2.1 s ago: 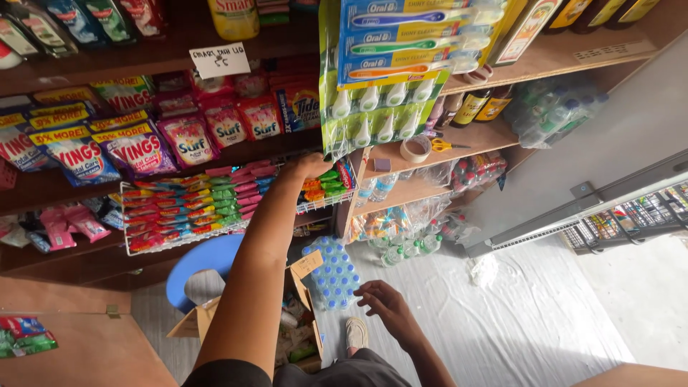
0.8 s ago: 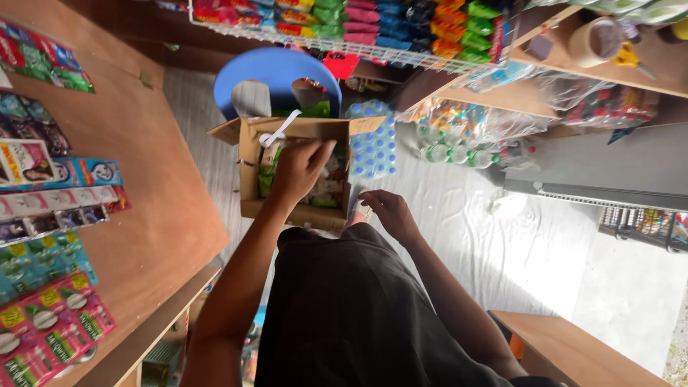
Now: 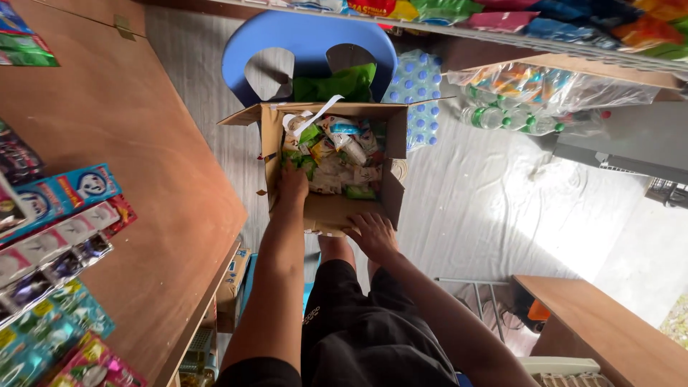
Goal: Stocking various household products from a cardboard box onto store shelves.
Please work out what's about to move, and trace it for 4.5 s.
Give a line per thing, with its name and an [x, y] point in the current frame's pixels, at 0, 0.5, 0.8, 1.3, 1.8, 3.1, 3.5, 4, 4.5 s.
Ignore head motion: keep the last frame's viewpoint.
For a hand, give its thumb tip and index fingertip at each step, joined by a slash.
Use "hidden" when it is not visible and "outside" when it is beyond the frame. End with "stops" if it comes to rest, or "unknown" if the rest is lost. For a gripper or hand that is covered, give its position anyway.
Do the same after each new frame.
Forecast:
green soap packet: [292, 161] [291, 159] [326, 178] [427, 220] [635, 100] outside stops
yellow soap packet: [320, 151] [320, 151] [320, 151] [320, 151] [320, 151] [320, 151] [320, 151] [320, 151] [333, 162]
left hand: [301, 179]/[303, 173] [293, 174]/[293, 172] [316, 170]/[313, 166] [413, 209]/[416, 199] [630, 125]/[606, 84] outside [360, 183]/[349, 196] [333, 176]/[329, 170] [324, 147]/[322, 144]
right hand: [345, 231]/[350, 215] [344, 230]/[350, 213] [360, 210]/[361, 198] [462, 215]/[437, 198] [656, 237]/[601, 196] [553, 222]/[520, 204] [418, 215]/[412, 205] [368, 206]/[371, 186] [371, 198]/[376, 182]

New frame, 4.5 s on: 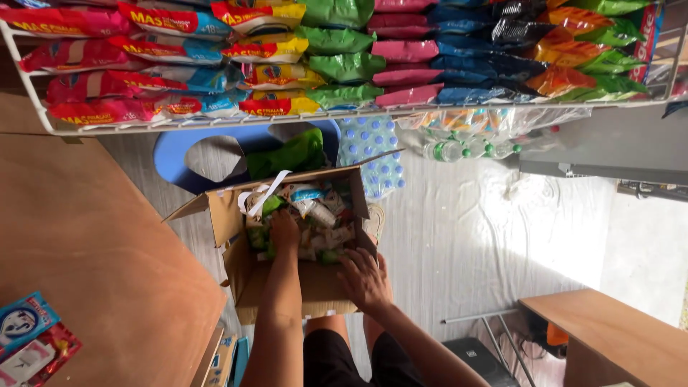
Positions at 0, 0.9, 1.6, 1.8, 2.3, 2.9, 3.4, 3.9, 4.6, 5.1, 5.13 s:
open cardboard box: [299, 239] [282, 247] [282, 247] [282, 247] [282, 247] [282, 247] [282, 247] [282, 247] [286, 240] stops
yellow soap packet: [294, 236] [328, 272] [278, 238] [268, 230] [275, 209] hidden outside hidden hidden hidden hidden
left hand: [288, 217]/[286, 214] [327, 287]/[313, 271] [272, 290]/[249, 256] [261, 280]/[243, 237] [258, 264]/[184, 211] unknown
right hand: [340, 275]/[342, 257] [358, 297]/[355, 263] [287, 276]/[287, 227] [270, 267]/[266, 219] [252, 255]/[276, 206] [178, 311]/[179, 250] [236, 305]/[225, 264] [331, 271]/[331, 256] [349, 297]/[354, 287] stops

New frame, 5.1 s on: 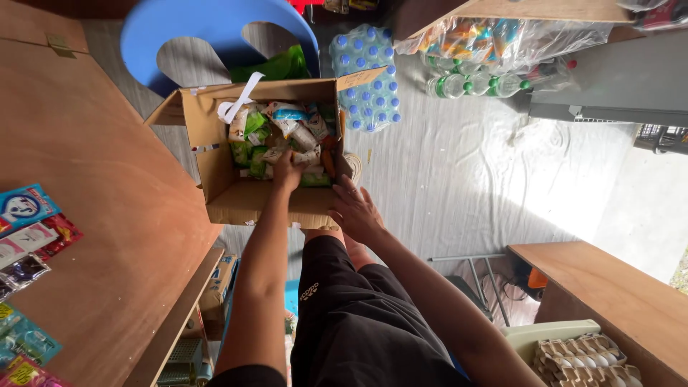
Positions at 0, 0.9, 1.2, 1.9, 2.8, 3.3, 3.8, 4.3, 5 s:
beige soap packet: [279, 156] [282, 191] [221, 175] outside [60, 173] outside outside outside outside
left hand: [309, 164]/[298, 157] [252, 202]/[248, 174] [184, 186]/[178, 159] outside outside outside unknown
right hand: [330, 216]/[332, 209] [309, 193]/[294, 176] [244, 176]/[235, 171] [142, 140]/[142, 118] [274, 239]/[268, 221] [248, 232]/[243, 216] [44, 155]/[43, 135] outside outside

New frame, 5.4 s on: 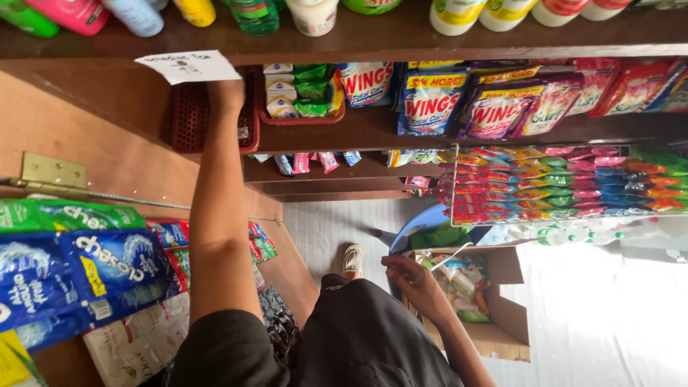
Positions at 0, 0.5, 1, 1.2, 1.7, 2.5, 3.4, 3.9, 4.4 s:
open cardboard box: [467, 298] [467, 298] [467, 298] [467, 298] [467, 298] [467, 298] [490, 284] [492, 283] [502, 283]
left hand: [235, 67]/[226, 54] [231, 66]/[218, 51] [240, 66]/[224, 51] [240, 73]/[225, 53] [249, 63]/[233, 32] [336, 136]/[322, 102] [454, 339]/[454, 315] [449, 331]/[445, 321] [475, 335]/[456, 324]
right hand: [390, 274]/[384, 262] [322, 242]/[316, 217] [327, 262]/[321, 236] [328, 256]/[324, 228] [347, 237]/[350, 206] [396, 264]/[402, 241] [485, 336]/[488, 328] stops

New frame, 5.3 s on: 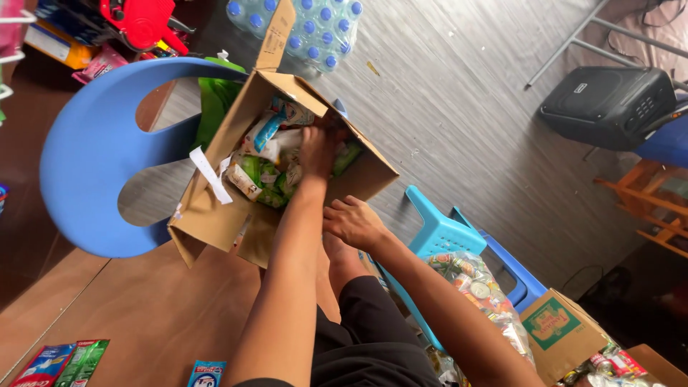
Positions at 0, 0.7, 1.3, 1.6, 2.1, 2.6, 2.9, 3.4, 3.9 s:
orange soap packets: [326, 140] [326, 140] [321, 148] [309, 181] [331, 155] [334, 144] [333, 161] [287, 254] [205, 361]
green soap packet: [346, 157] [346, 157] [346, 157] [344, 176] [341, 183] [338, 192] [351, 215] [362, 239] [320, 240]
left hand: [338, 141]/[338, 131] [322, 140]/[319, 118] [312, 159]/[310, 147] [312, 188]/[304, 172] [315, 162]/[322, 148] [327, 143]/[327, 125] [321, 153]/[323, 144] [300, 251]/[297, 229] [238, 346]/[235, 294]
right hand: [335, 228]/[324, 226] [332, 226]/[327, 225] [323, 233]/[315, 219] [352, 176]/[346, 170] [355, 173]/[353, 165] [341, 198]/[350, 186] [339, 244]/[346, 214] [349, 268]/[347, 255] [333, 297]/[307, 278]

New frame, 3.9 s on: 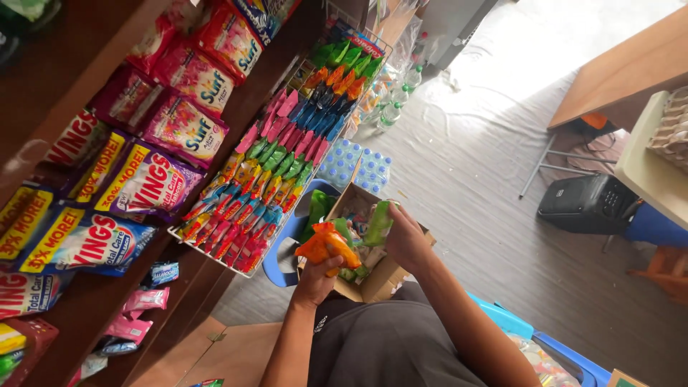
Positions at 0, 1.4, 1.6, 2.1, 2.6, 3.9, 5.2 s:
orange soap packets: [328, 247] [358, 189] [359, 170] [348, 161] [318, 208] [315, 224] [342, 212]
green soap packet: [378, 223] [384, 140] [370, 135] [353, 128] hidden outside outside
light green soap packet: hidden [350, 157] [342, 144] [339, 159] [336, 172] [329, 186] [347, 175]
left hand: [340, 259]/[336, 233] [378, 198]/[366, 170] [380, 178]/[375, 161] [368, 172]/[346, 136] [333, 217]/[316, 183] [333, 230]/[318, 201] [364, 220]/[350, 187]
right hand: [395, 204]/[379, 204] [402, 155]/[401, 136] [391, 153]/[390, 134] [372, 153]/[375, 136] outside/[338, 2] outside [382, 23]/[362, 20]

